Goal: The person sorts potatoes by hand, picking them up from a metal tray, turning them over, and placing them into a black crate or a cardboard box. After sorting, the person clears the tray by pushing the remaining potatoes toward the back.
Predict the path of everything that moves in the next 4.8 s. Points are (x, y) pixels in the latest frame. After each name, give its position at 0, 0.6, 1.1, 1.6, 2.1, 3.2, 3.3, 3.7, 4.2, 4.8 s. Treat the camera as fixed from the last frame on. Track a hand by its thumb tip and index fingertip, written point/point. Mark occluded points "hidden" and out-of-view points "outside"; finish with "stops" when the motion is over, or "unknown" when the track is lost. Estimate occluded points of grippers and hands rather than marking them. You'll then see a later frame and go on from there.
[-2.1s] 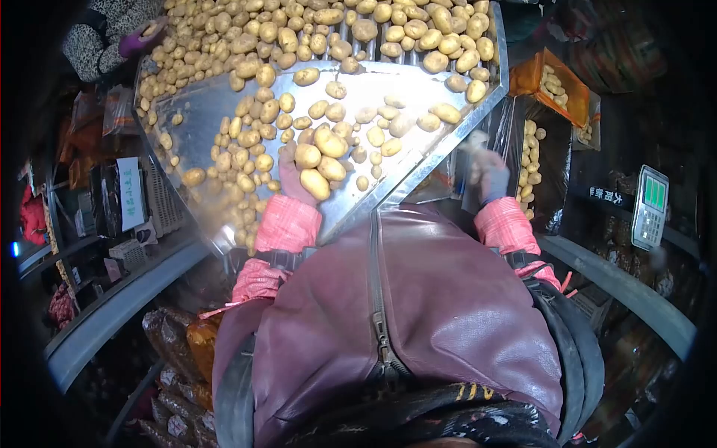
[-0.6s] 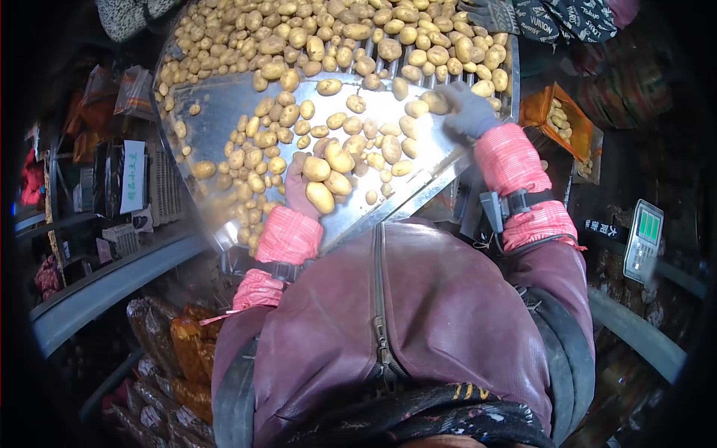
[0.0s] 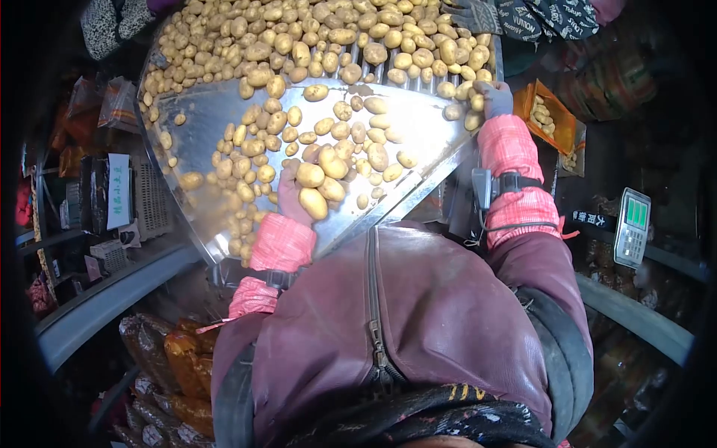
handful of yellow potatoes: (322, 181) (327, 195) (323, 235) (413, 215) (523, 225) hidden hidden hidden hidden hidden
small handful of yellow potatoes: hidden hidden hidden (461, 190) (546, 244) hidden hidden hidden hidden hidden
left hand: (294, 162)/(327, 152) (299, 171)/(336, 159) (289, 220)/(323, 195) (391, 186)/(425, 185) (535, 200)/(538, 217) (455, 193)/(466, 160) (454, 193)/(465, 159) (456, 194)/(460, 160) (458, 223)/(465, 198) (357, 238)/(351, 225)
right hand: (473, 79)/(480, 80) (433, 90)/(430, 79) (444, 94)/(441, 73) (460, 189)/(447, 173) (554, 236)/(544, 228) (539, 200)/(536, 198) (544, 202)/(539, 201) (553, 205)/(553, 200) (478, 176)/(478, 153) (358, 165)/(351, 145)

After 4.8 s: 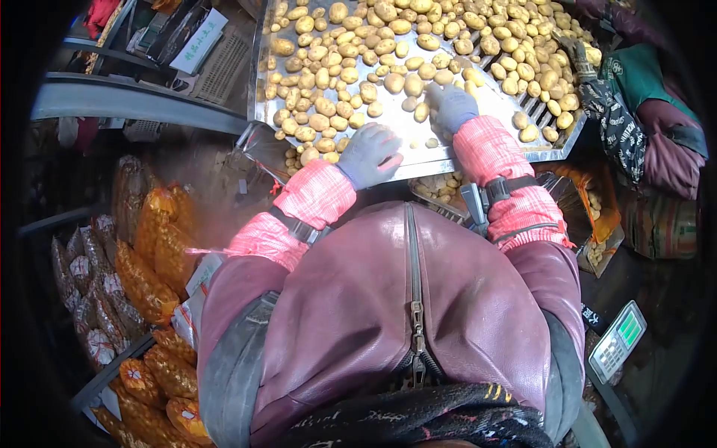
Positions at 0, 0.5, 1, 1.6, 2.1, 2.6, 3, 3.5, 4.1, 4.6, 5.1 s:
oval yellow potato: hidden hidden (398, 100) (545, 228) hidden hidden hidden hidden hidden hidden hidden
pile of loose potatoes: (330, 84) (330, 84) (330, 84) (330, 84) (330, 84) (330, 84) (330, 84) (341, 82) (319, 84) (309, 63) (331, 67)
left hand: (398, 158)/(400, 144) (429, 94)/(427, 78) (414, 113)/(407, 91) (421, 168)/(425, 146) (416, 170)/(418, 146) (419, 172)/(415, 146) (414, 171)/(416, 145) (383, 135)/(378, 99) (446, 146)/(450, 119) (364, 101)/(355, 91) (340, 64)/(331, 54)
right hand: (431, 111)/(435, 93) (502, 120)/(500, 111) (436, 98)/(424, 92) (542, 232)/(541, 223) (500, 147)/(507, 130) (444, 62)/(453, 43) (399, 101)/(397, 73) (452, 132)/(458, 114) stops

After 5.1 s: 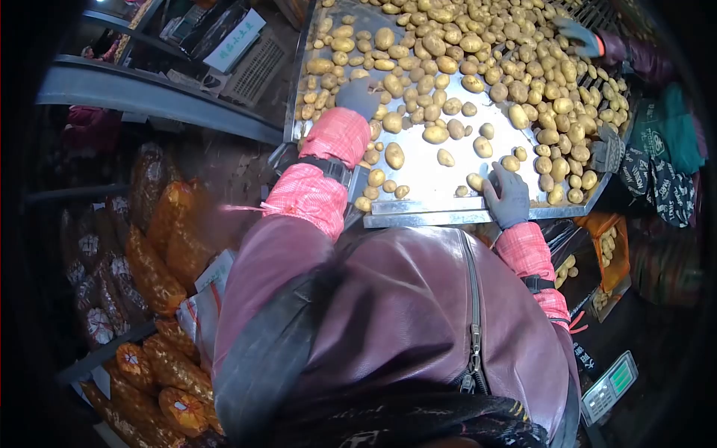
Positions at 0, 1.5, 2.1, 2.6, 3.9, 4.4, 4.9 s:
round yellow potato: (384, 38) (384, 38) (400, 53) (418, 72) (538, 250) (546, 260) (553, 304)
large yellow potato: hidden hidden hidden (411, 107) (567, 306) hidden hidden
pile of loose potatoes: (375, 101) (372, 118) (420, 107) stops
left hand: (383, 96)/(374, 83) (353, 50)/(346, 35) (414, 40)/(407, 36) (399, 59)/(433, 79) (551, 248)/(551, 252) (560, 244)/(560, 256) (531, 241)/(544, 220)
right hand: (487, 185)/(495, 165) (490, 181)/(496, 168) (492, 179)/(498, 167) (494, 180)/(502, 167) (584, 304)/(580, 289) (581, 286)/(570, 272) (564, 312)/(565, 293)

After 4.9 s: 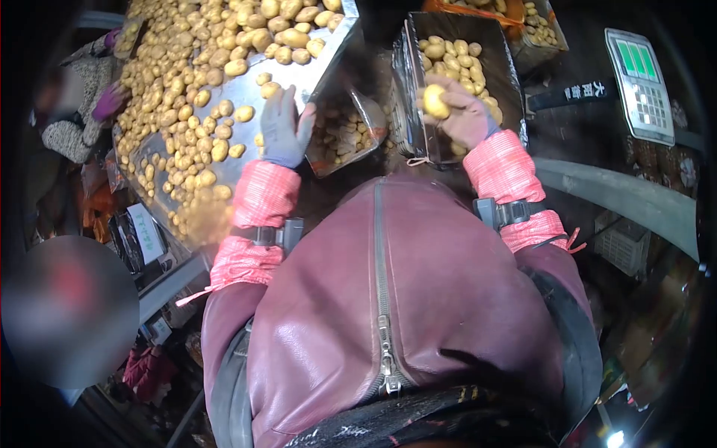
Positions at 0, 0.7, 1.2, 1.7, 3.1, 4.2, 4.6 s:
right hand: (448, 91)/(427, 79) (477, 129)/(478, 120) (443, 103)/(442, 89) (471, 92)/(473, 89) (481, 84)/(482, 77) (444, 121)/(443, 106) (384, 88)/(376, 77)

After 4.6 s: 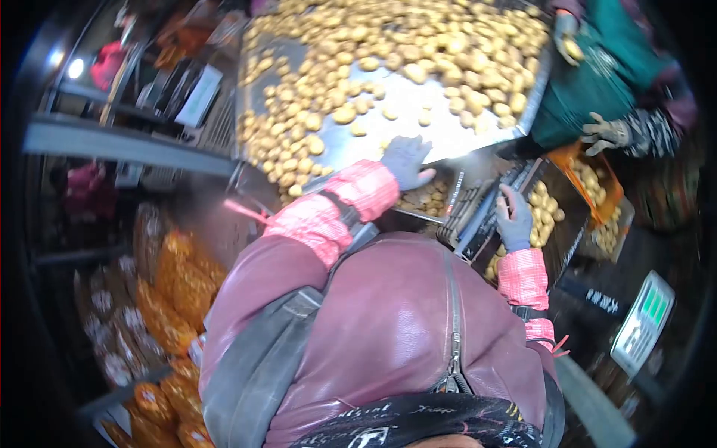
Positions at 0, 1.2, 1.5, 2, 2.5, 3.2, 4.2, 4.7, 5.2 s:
long yellow potato: hidden (413, 72) (413, 72) (413, 72) (413, 72) (361, 119) (334, 123) (332, 129) (333, 129)
plump oblong yellow potato: hidden hidden hidden hidden hidden hidden (373, 93) (359, 114) (358, 116)
pile of loose potatoes: (297, 123) (299, 98) (284, 118) (297, 116) (288, 115) stops
left hand: (429, 176)/(425, 147) (335, 84)/(325, 66) (336, 131)/(333, 108) (356, 138)/(363, 121) (341, 128)/(341, 116) (352, 90)/(368, 94) (327, 85)/(346, 93) (330, 89)/(355, 94) (332, 84)/(364, 86)
right hand: (500, 200)/(502, 188) (420, 126)/(422, 114) (420, 127)/(423, 114) (413, 126)/(414, 111) (437, 72)/(435, 55) (380, 92)/(382, 78) (378, 94)/(382, 78) (437, 52)/(442, 40) (421, 77)/(421, 58)

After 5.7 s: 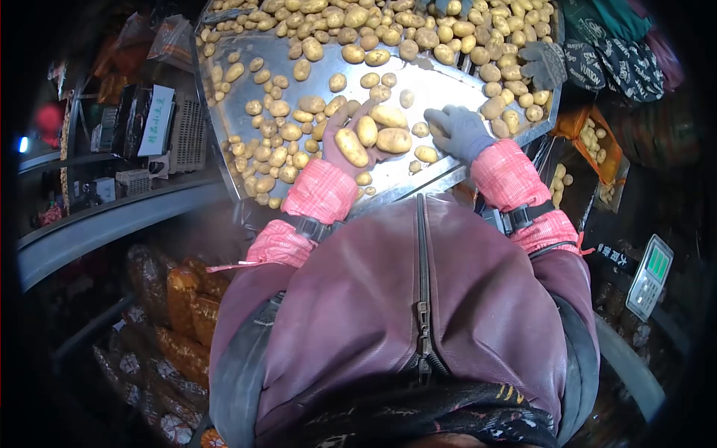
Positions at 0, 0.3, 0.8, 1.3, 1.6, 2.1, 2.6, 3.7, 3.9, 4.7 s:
long yellow potato: (351, 147) (374, 149) (431, 190) (551, 186) (529, 206) (498, 207) (497, 225) (488, 215) (493, 230) (492, 234)
short oval yellow potato: (366, 131) (395, 139) (468, 194) (584, 209) (562, 221) (530, 215) (527, 235) (519, 228) (528, 238) (531, 252)
plump oblong yellow potato: (393, 140) (419, 154) (476, 218) (580, 229) (558, 240) (530, 235) (530, 254) hidden hidden hidden
oblong pale yellow potato: (388, 116) (418, 128) (485, 192) (581, 215) hidden hidden hidden hidden hidden hidden
small round yellow potato: (438, 128) (458, 136) (503, 211) (567, 244) (561, 264) hidden hidden hidden hidden hidden
left hand: (382, 121)/(383, 102) (389, 117)/(415, 113) (478, 178)/(487, 193) (594, 202)/(593, 208) (570, 208)/(572, 223) (537, 203)/(540, 215) (536, 224)/(532, 237) (526, 214)/(526, 223) (536, 233)/(531, 237) (529, 238)/(526, 248)
right hand: (435, 137)/(430, 114) (451, 148)/(450, 121) (487, 208)/(482, 186) (581, 233)/(581, 219) (573, 254)/(571, 245) (565, 234)/(566, 220) (535, 253)/(532, 232) (551, 240)/(545, 221) (537, 241)/(526, 224) (536, 253)/(525, 241)

